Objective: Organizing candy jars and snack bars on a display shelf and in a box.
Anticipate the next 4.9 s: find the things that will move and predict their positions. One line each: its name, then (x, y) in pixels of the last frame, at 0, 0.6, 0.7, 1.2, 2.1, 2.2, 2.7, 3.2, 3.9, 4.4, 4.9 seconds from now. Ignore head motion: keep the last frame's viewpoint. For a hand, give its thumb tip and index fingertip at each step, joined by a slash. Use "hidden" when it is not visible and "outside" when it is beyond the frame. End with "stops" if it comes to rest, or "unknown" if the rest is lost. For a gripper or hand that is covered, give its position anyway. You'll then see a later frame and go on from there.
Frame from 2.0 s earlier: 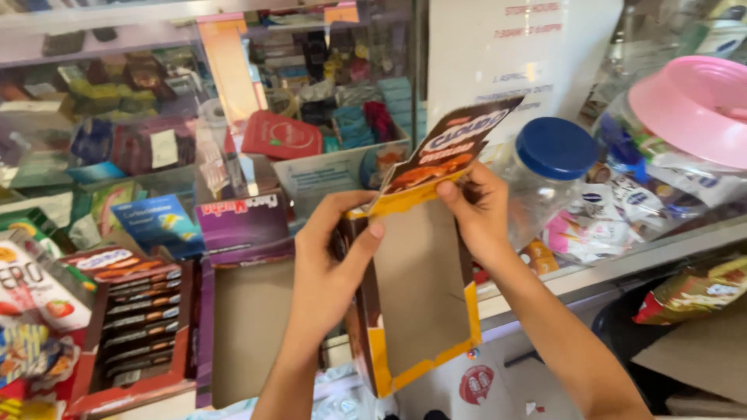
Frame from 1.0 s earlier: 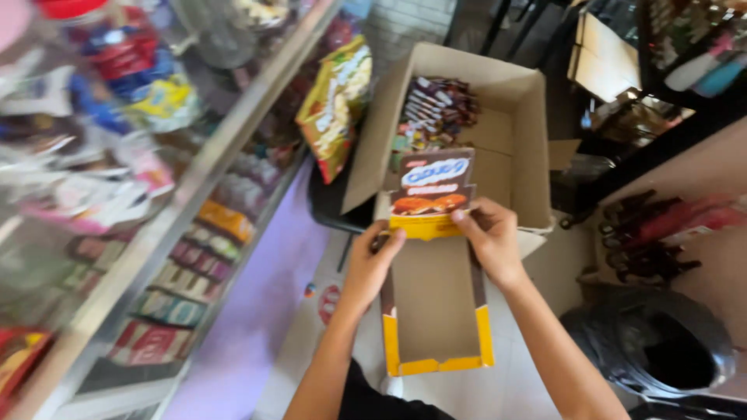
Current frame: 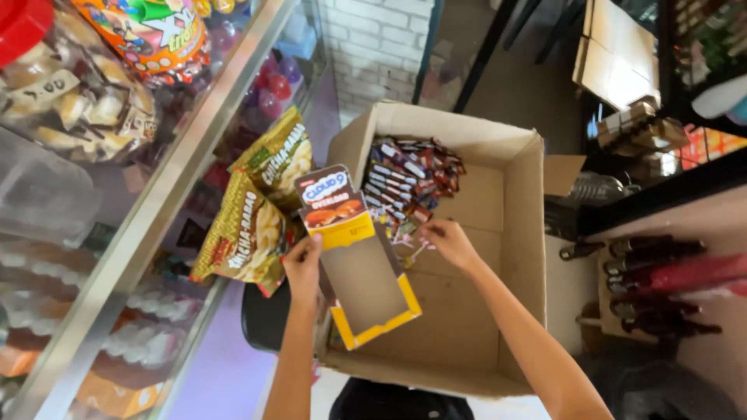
brown and yellow Cloud 9 Overload display box: (357, 266) (349, 235) (348, 235) (342, 219) (347, 231) (346, 230) (352, 240) (350, 240) (348, 241) (358, 237) (340, 258)
brown and orange Cloud 9 snack bar: hidden hidden hidden (404, 147) (330, 200) (318, 209) (324, 211) (333, 211) (330, 213) (336, 213) (298, 261)
yellow and brown snack bar: hidden hidden hidden (382, 199) (382, 199) (382, 199) (382, 199) (382, 199) (396, 202) (357, 188) (284, 260)
left hand: (317, 239)/(320, 244) (311, 210)/(313, 213) (308, 210)/(309, 214) (301, 196)/(300, 199) (304, 195)/(308, 197) (305, 195)/(308, 198) (323, 223)/(313, 206) (324, 221)/(300, 213) (324, 219)/(312, 207) (326, 217)/(319, 209) (273, 247)/(278, 248)
right hand: (424, 232)/(419, 232) (373, 190)/(366, 177) (369, 184)/(364, 178) (432, 147)/(424, 136) (325, 220)/(310, 210) (338, 211)/(327, 201) (334, 212)/(339, 200) (393, 198)/(399, 196) (406, 206)/(399, 203) (367, 204)/(359, 191) (319, 252)/(294, 243)

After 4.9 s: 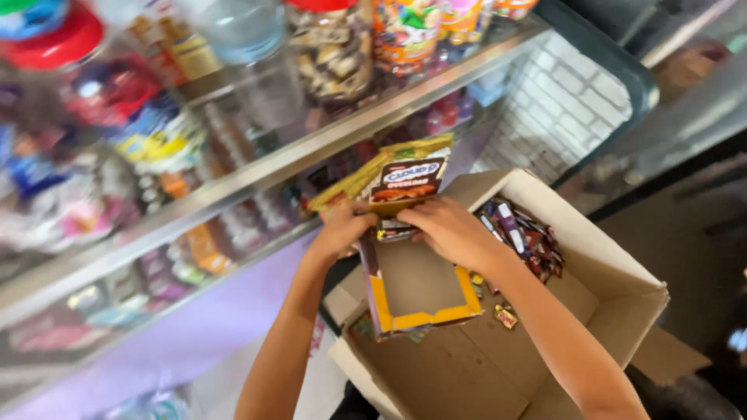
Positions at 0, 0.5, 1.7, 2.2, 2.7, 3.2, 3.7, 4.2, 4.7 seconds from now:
brown and yellow Cloud 9 Overload display box: (416, 262) (348, 293) outside outside outside (30, 409) outside outside outside
brown and orange Cloud 9 snack bar: (397, 236) (305, 284) outside outside outside outside outside outside outside
yellow and brown snack bar: (396, 224) (289, 278) outside outside outside outside outside outside outside
left hand: (374, 220)/(374, 225) (277, 258)/(292, 243) outside outside outside outside outside outside outside
right hand: (415, 239)/(403, 220) (324, 283)/(311, 265) outside outside outside (11, 377)/outside outside outside outside

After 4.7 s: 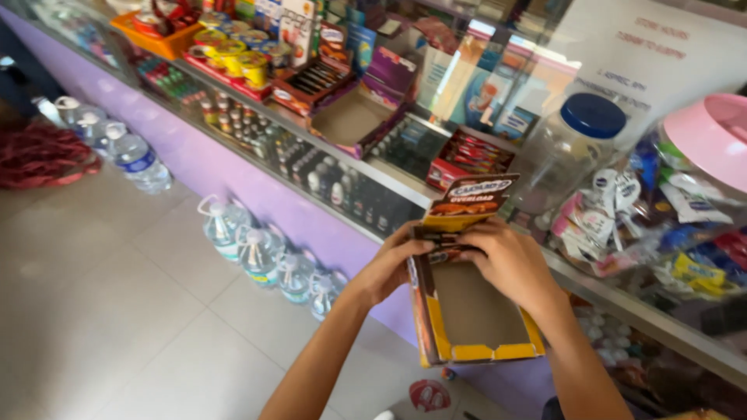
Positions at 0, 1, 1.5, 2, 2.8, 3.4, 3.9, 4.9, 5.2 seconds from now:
brown and yellow Cloud 9 Overload display box: (469, 289) (572, 408) (595, 393) (525, 320) (459, 219) (502, 255) (518, 317) (459, 312) (457, 304)
brown and orange Cloud 9 snack bar: (451, 254) (580, 363) (557, 322) (533, 279) (471, 178) (508, 199) (536, 279) (474, 253) (465, 253)
yellow and brown snack bar: (444, 240) (602, 338) (576, 291) (548, 240) (469, 126) (517, 151) (555, 244) (479, 218) (464, 211)
left hand: (428, 245)/(434, 225) (550, 348)/(555, 329) (564, 335)/(570, 303) (507, 264)/(526, 241) (457, 177)/(483, 161) (475, 233)/(513, 208) (525, 268)/(558, 259) (472, 263)/(500, 271) (459, 262)/(491, 257)
right hand: (465, 255)/(463, 244) (581, 389)/(592, 359) (596, 364)/(599, 341) (536, 303)/(540, 275) (478, 206)/(492, 187) (524, 238)/(535, 216) (525, 315)/(556, 307) (472, 291)/(482, 280) (474, 284)/(488, 272)

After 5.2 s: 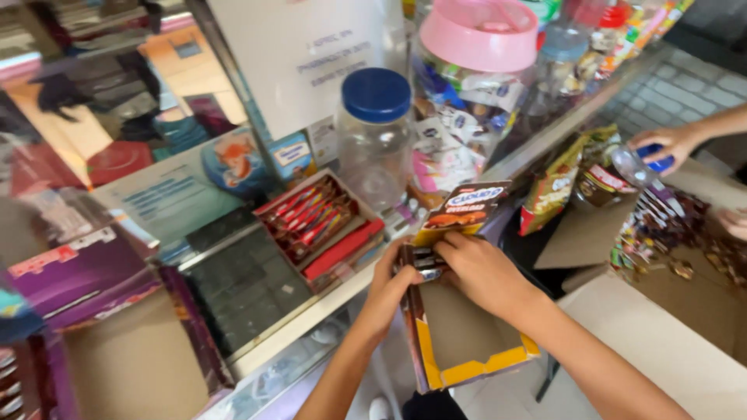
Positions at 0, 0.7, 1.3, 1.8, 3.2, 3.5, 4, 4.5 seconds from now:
brown and yellow Cloud 9 Overload display box: (461, 301) (370, 294) (298, 314) (257, 298) (258, 289) (258, 289) (248, 285) (248, 261)
brown and orange Cloud 9 snack bar: (432, 272) (327, 276) (241, 285) (224, 281) hidden hidden (228, 263) (223, 234)
yellow and brown snack bar: (427, 259) (300, 273) (202, 349) (202, 349) hidden hidden (177, 259) (115, 249)
left hand: (415, 275)/(416, 241) (304, 276)/(304, 240) (227, 309)/(204, 274) (209, 329)/(197, 321) (231, 266)/(235, 257) (232, 283)/(226, 268) (233, 273)/(208, 241) (190, 221)/(180, 188)
right hand: (446, 275)/(441, 256) (352, 270)/(342, 248) (322, 280)/(281, 258) (307, 257)/(276, 239) (270, 266)/(260, 258) (272, 260)/(261, 251) (261, 263)/(243, 226) (262, 232)/(252, 201)

